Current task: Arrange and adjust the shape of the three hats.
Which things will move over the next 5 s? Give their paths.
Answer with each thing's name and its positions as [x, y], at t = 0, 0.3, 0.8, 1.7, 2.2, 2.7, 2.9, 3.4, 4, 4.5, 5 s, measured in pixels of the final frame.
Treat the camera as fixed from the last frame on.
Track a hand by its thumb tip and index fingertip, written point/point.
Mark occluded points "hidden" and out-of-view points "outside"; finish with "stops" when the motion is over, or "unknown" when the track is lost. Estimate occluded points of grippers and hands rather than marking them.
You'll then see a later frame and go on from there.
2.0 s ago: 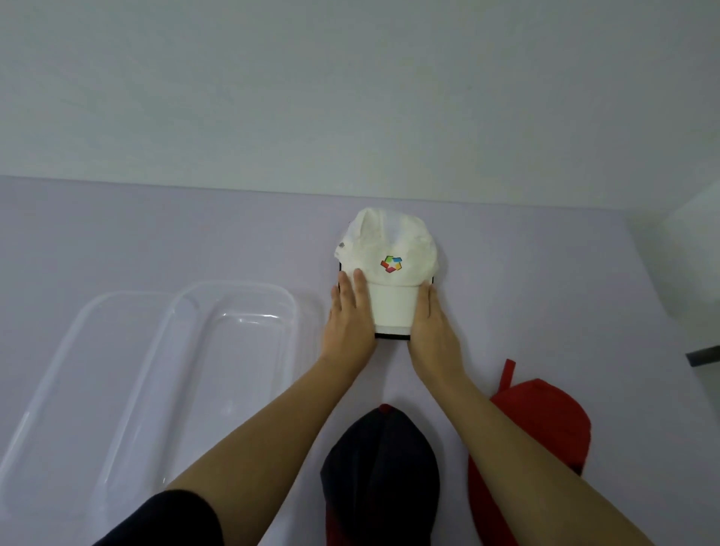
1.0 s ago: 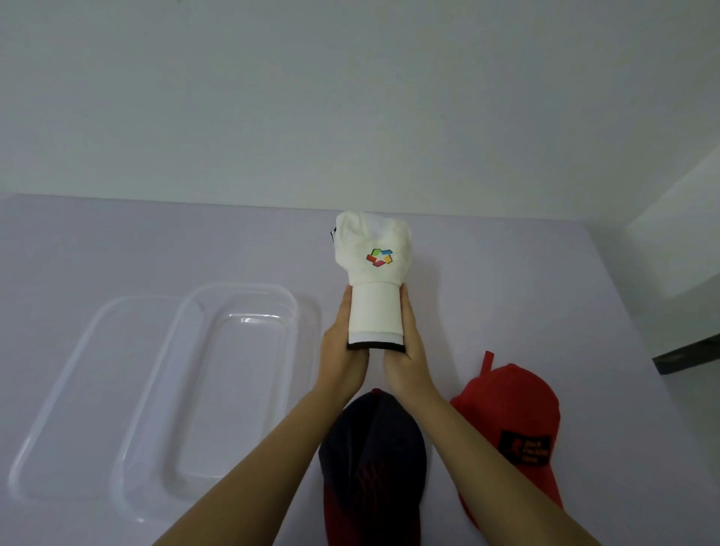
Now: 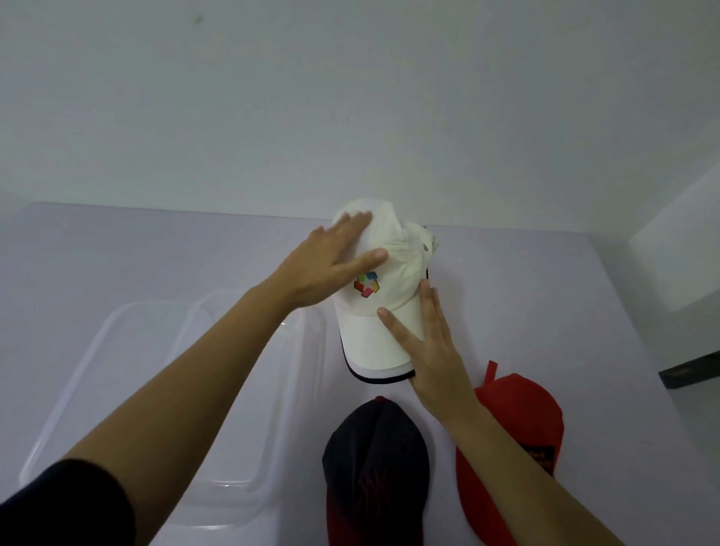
white cap with colorful star logo: [380, 293] [375, 306] [369, 309] [398, 285] [379, 301] [379, 305] [385, 306] [375, 299] [385, 303] [387, 302] [391, 298]
left hand: [385, 251]/[371, 213] [404, 261]/[373, 278] [407, 250]/[370, 260] [372, 300]/[374, 293] [356, 267]/[353, 263] [358, 264]/[356, 270] [366, 289]/[358, 270] [380, 273]/[360, 248] [384, 275]/[363, 280] [394, 274]/[371, 272] [388, 244]/[379, 246]
right hand: [409, 346]/[384, 301] [402, 346]/[395, 292] [410, 298]/[377, 288] [423, 303]/[406, 299] [414, 311]/[407, 308] [414, 315]/[412, 314] [418, 317]/[417, 316] [410, 308]/[412, 308] [411, 310]/[422, 309] [409, 308]/[422, 304] [413, 301]/[438, 299]

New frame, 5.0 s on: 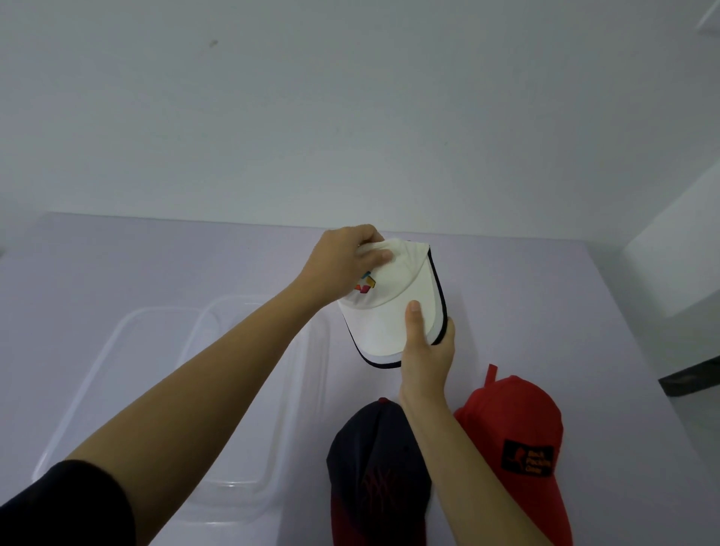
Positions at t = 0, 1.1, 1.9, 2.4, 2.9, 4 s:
white cap with colorful star logo: [393, 299] [372, 310] [374, 325] [374, 341] [375, 340] [381, 343]
left hand: [389, 248]/[381, 251] [381, 207]/[371, 220] [357, 346]/[358, 343] [352, 359]/[339, 367] [348, 304]/[346, 293] [340, 345]/[341, 346]
right hand: [414, 302]/[437, 302] [405, 319]/[405, 316] [391, 343]/[396, 352] [395, 357]/[411, 359] [409, 304]/[407, 293] [409, 346]/[415, 341]

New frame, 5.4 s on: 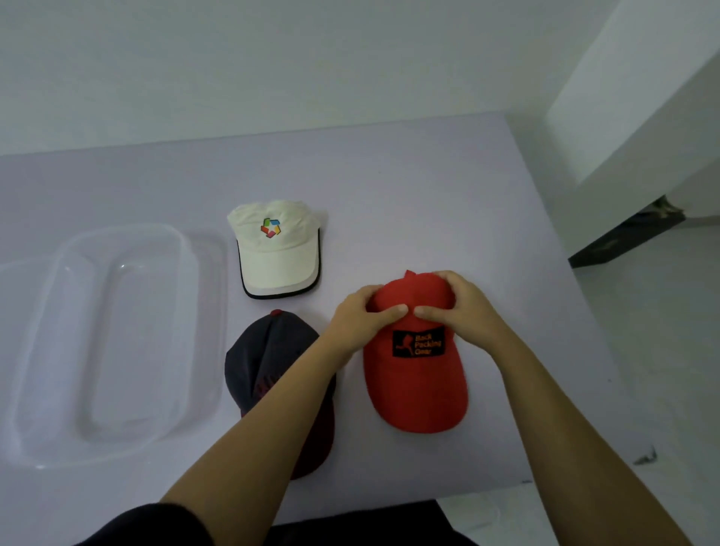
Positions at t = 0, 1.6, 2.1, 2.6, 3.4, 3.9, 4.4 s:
red cap with black patch: [415, 350] [421, 346] [428, 326] [427, 330] [413, 327] [400, 337] [407, 339]
left hand: [411, 304]/[397, 294] [404, 316]/[389, 306] [392, 297]/[388, 287] [397, 293]/[391, 287] [394, 294]/[379, 285] [393, 303]/[371, 297] [374, 290]/[370, 296]
right hand: [414, 311]/[422, 279] [451, 278]/[434, 295] unknown

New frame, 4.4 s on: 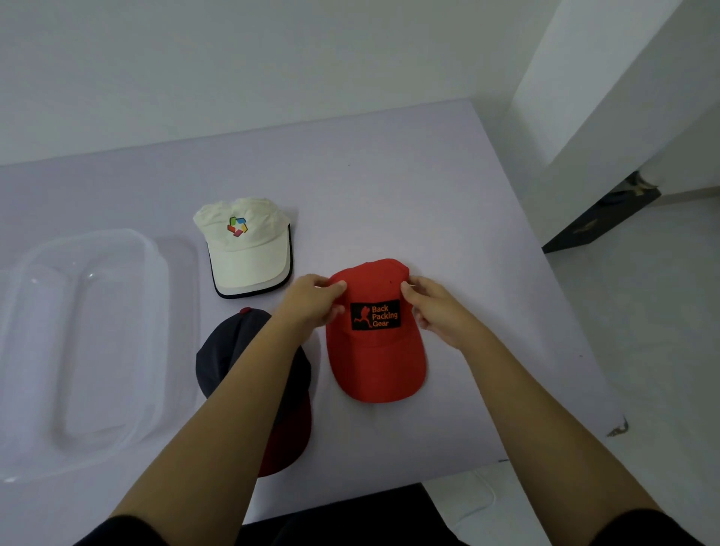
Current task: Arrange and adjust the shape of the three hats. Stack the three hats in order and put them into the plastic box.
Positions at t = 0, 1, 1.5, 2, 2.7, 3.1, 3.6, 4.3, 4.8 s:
dark gray cap with maroon brim: [253, 388] [253, 388] [253, 388] [253, 388] [248, 387] [247, 398] [73, 369] [90, 376] [90, 374]
left hand: [340, 281]/[338, 287] [327, 281]/[332, 290] [293, 249]/[289, 241] [176, 334]/[180, 325] [208, 343]/[209, 353] [213, 351]/[222, 348] [15, 307]/[50, 314] [50, 332]/[69, 334] [88, 269]/[91, 247]
right hand: [400, 284]/[394, 282] [404, 272]/[401, 280] [381, 247]/[387, 237] [267, 326]/[279, 307] [270, 332]/[282, 339] [268, 343]/[270, 342] [164, 285]/[162, 288] [138, 389]/[155, 366] [165, 347]/[210, 309]

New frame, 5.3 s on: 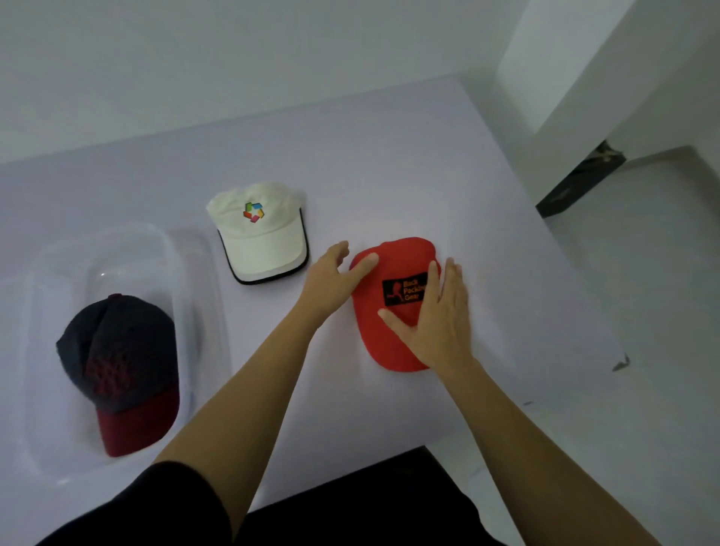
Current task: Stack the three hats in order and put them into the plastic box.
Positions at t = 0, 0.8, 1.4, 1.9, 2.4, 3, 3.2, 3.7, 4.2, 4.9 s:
red cap with black patch: [401, 303] [396, 304] [389, 301] [110, 275] outside outside [22, 223] [139, 303] [136, 299] [146, 296]
left hand: [380, 257]/[351, 241] [398, 279]/[393, 267] [377, 266]/[376, 267] outside/[65, 246] outside outside outside [85, 312]/[107, 309] [73, 288]/[98, 272] [85, 303]/[106, 281]
right hand: [381, 312]/[433, 264] [381, 321]/[430, 270] [368, 310]/[420, 267] [93, 347]/[189, 264] [54, 386]/[140, 296] [106, 356]/[123, 325] [108, 361]/[102, 336] [108, 359]/[106, 332] [110, 345]/[134, 314] [107, 358]/[130, 272]

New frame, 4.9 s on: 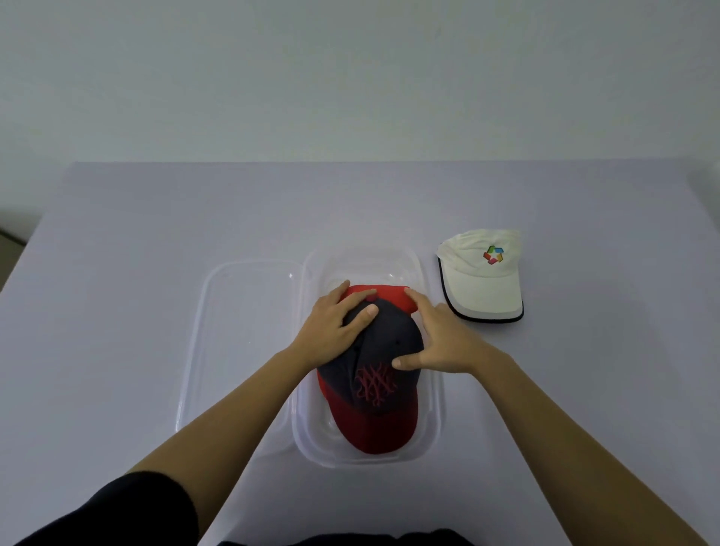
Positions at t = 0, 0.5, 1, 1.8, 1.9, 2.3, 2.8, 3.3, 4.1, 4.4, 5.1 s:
white cap with colorful star logo: [481, 274] [481, 274] [486, 276] [502, 270] [502, 258] [407, 227] [346, 197] [342, 207] [368, 275] [368, 273] [361, 269]
red cap with black patch: [377, 302] [377, 302] [377, 302] [377, 302] [377, 302] [377, 302] [377, 302] [347, 319] [351, 311] [349, 307] [361, 301]
left hand: [375, 308]/[376, 290] [375, 292]/[376, 269] [482, 256]/[461, 215] [508, 250]/[505, 242] [499, 231]/[494, 214] [386, 202]/[388, 193] [328, 185]/[327, 171] [321, 198]/[321, 188] [356, 288]/[359, 286] [357, 279]/[351, 272] [331, 247]/[331, 240]
right hand: [389, 364]/[402, 288] [487, 257]/[502, 241] [491, 249]/[519, 238] [526, 249]/[525, 240] [522, 238]/[526, 225] [446, 215]/[456, 191] [369, 349]/[383, 275] [370, 354]/[361, 321] [379, 338]/[360, 315] [371, 335]/[361, 306] [393, 256]/[395, 248]

